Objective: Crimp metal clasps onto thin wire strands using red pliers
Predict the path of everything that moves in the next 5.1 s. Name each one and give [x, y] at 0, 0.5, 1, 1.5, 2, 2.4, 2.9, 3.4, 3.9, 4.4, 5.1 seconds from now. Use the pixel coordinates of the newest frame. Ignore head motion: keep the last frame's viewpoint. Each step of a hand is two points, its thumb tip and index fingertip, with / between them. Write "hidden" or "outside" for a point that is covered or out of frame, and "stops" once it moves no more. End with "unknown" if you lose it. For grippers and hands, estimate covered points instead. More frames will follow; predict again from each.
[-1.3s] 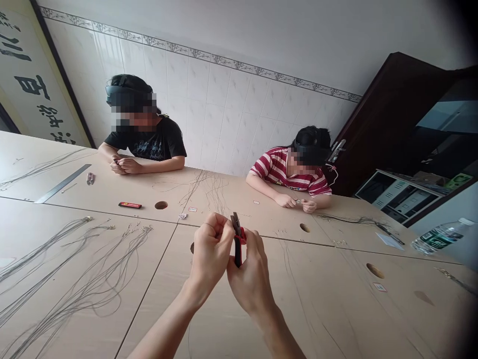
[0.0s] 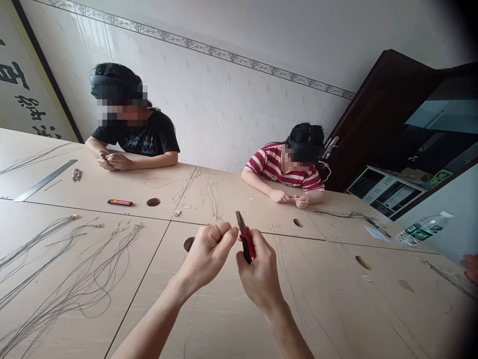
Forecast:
red and black pliers: [244, 236] [247, 235] [245, 237] [245, 237] [242, 237] [242, 237] [242, 237] [241, 237] [241, 237] [241, 238] [260, 229]
thin wire strand: [194, 309] [190, 310] [193, 297] [194, 298] [191, 295] [190, 295] [190, 296] [189, 296] [189, 295] [189, 296] [192, 293]
left hand: [236, 230]/[214, 245] [237, 230]/[217, 247] [234, 227]/[232, 236] stops
right hand: [245, 253]/[239, 245] [246, 251]/[242, 243] [241, 253]/[236, 241] [242, 253]/[237, 241] [239, 254]/[235, 243] [239, 253]/[235, 242] [239, 254]/[233, 242] [238, 254]/[234, 242] [238, 255]/[233, 244] [237, 255]/[233, 244] [242, 232]/[243, 235]

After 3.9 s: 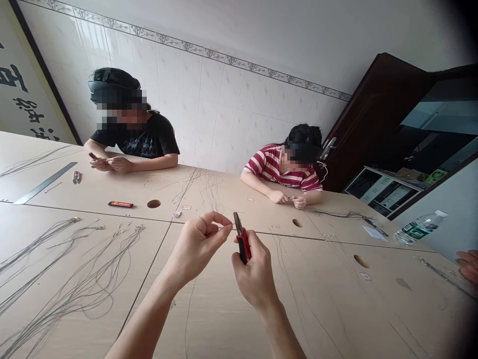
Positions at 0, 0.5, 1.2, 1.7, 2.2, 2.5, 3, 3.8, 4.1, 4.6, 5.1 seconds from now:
red and black pliers: [242, 237] [242, 237] [260, 229] [261, 227] [258, 226] [261, 225] [262, 225] [260, 227] [260, 227] [256, 226] [256, 232]
thin wire strand: [192, 294] [192, 294] [195, 291] [199, 280] [202, 279] [202, 281] [213, 283] [207, 276] [217, 276] [219, 278] [214, 277]
left hand: [230, 226]/[227, 234] [231, 225]/[228, 234] [232, 225]/[230, 233] [232, 226]/[230, 234] [233, 223]/[230, 232] [237, 227]/[234, 235] [235, 231]/[235, 229] [232, 232]/[232, 230] [235, 233]/[234, 236] [235, 231]/[232, 240] [236, 235]/[234, 229]
right hand: [239, 254]/[234, 244] [238, 255]/[234, 244] [243, 232]/[244, 235] [243, 230]/[243, 233] [241, 230]/[241, 232] [243, 230]/[244, 231] [243, 230]/[245, 230] [242, 232]/[243, 231] [242, 233]/[243, 233] stops

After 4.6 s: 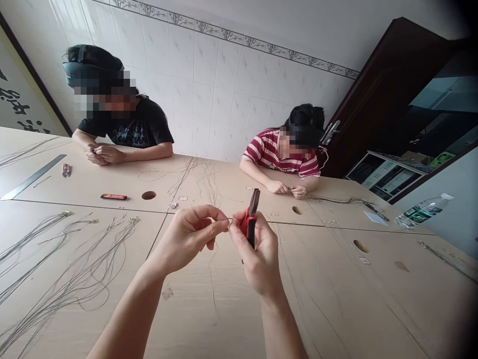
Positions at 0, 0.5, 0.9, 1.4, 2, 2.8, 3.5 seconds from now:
red and black pliers: [251, 216] [251, 223] [250, 222] [249, 219] [263, 213] [285, 212] [281, 212]
thin wire strand: [211, 272] [205, 272] [205, 271] [199, 269] [224, 215] [221, 211] [208, 210]
left hand: [228, 222]/[225, 231] [229, 226]/[227, 220] [227, 226]/[224, 228] [226, 225]/[224, 226] [189, 202]/[204, 211] [155, 206]/[163, 206] [53, 182]/[68, 186]
right hand: [233, 225]/[234, 222] [234, 226]/[235, 226] [232, 226]/[233, 225] [234, 223]/[235, 222] [246, 216]/[248, 216] [267, 211]/[269, 210] [263, 213]/[265, 213]

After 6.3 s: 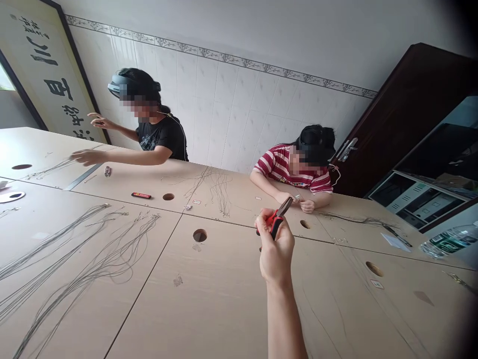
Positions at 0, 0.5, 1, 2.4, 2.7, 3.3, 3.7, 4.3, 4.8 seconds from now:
red and black pliers: hidden [266, 218] [258, 220] [251, 221] [250, 223] [253, 225] [253, 225] stops
thin wire strand: hidden [218, 262] [212, 262] [196, 280] [196, 281] [201, 276] stops

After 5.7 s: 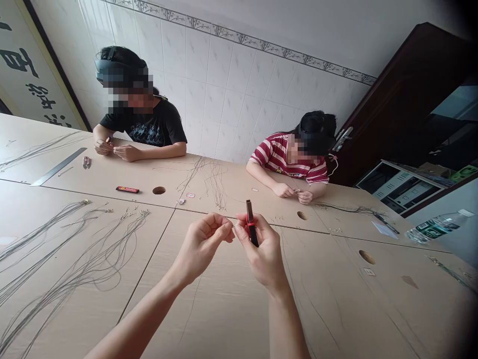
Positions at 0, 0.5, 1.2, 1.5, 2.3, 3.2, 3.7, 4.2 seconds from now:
red and black pliers: [251, 223] [251, 224] [253, 224] [257, 223] [256, 224] [256, 223] [262, 221] [274, 220]
thin wire strand: [197, 287] [197, 285] [203, 278] [204, 279] [197, 289] [192, 292] [207, 285] [225, 231]
left hand: [231, 223]/[231, 234] [232, 223]/[231, 234] [229, 219]/[234, 231] [237, 224]/[238, 237] [242, 232]/[235, 250] [235, 226]/[232, 238] [245, 243]/[243, 255] [189, 234]/[237, 276]
right hand: [238, 225]/[237, 220] [237, 226]/[237, 221] [239, 227]/[239, 222] [243, 225]/[242, 220] [242, 226]/[241, 221] [239, 224]/[240, 221] [243, 223]/[245, 220] [257, 217]/[258, 216]

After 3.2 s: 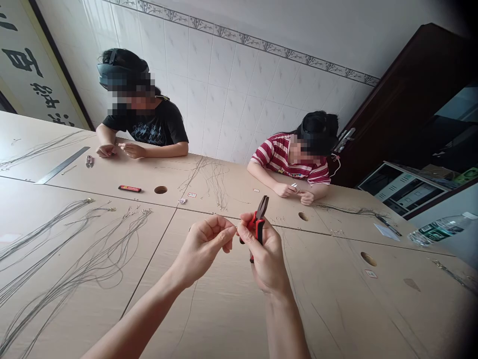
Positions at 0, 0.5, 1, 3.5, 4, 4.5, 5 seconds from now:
red and black pliers: [258, 223] [264, 221] [276, 220] [281, 224] [271, 230] [278, 234] [284, 232]
thin wire strand: [194, 291] [209, 285] [227, 230] [261, 262] [197, 312] [213, 307] [216, 306]
left hand: [237, 226]/[234, 238] [248, 243]/[245, 255] [193, 233]/[241, 276] [273, 287]/outside [127, 215]/[141, 172] [244, 212]/[243, 226] [249, 222]/[247, 235]
right hand: [241, 224]/[242, 221] [245, 223]/[247, 220] [259, 217]/[260, 216] [262, 218]/[264, 217] [249, 227]/[250, 227] [255, 230]/[257, 230] [260, 226]/[263, 226]

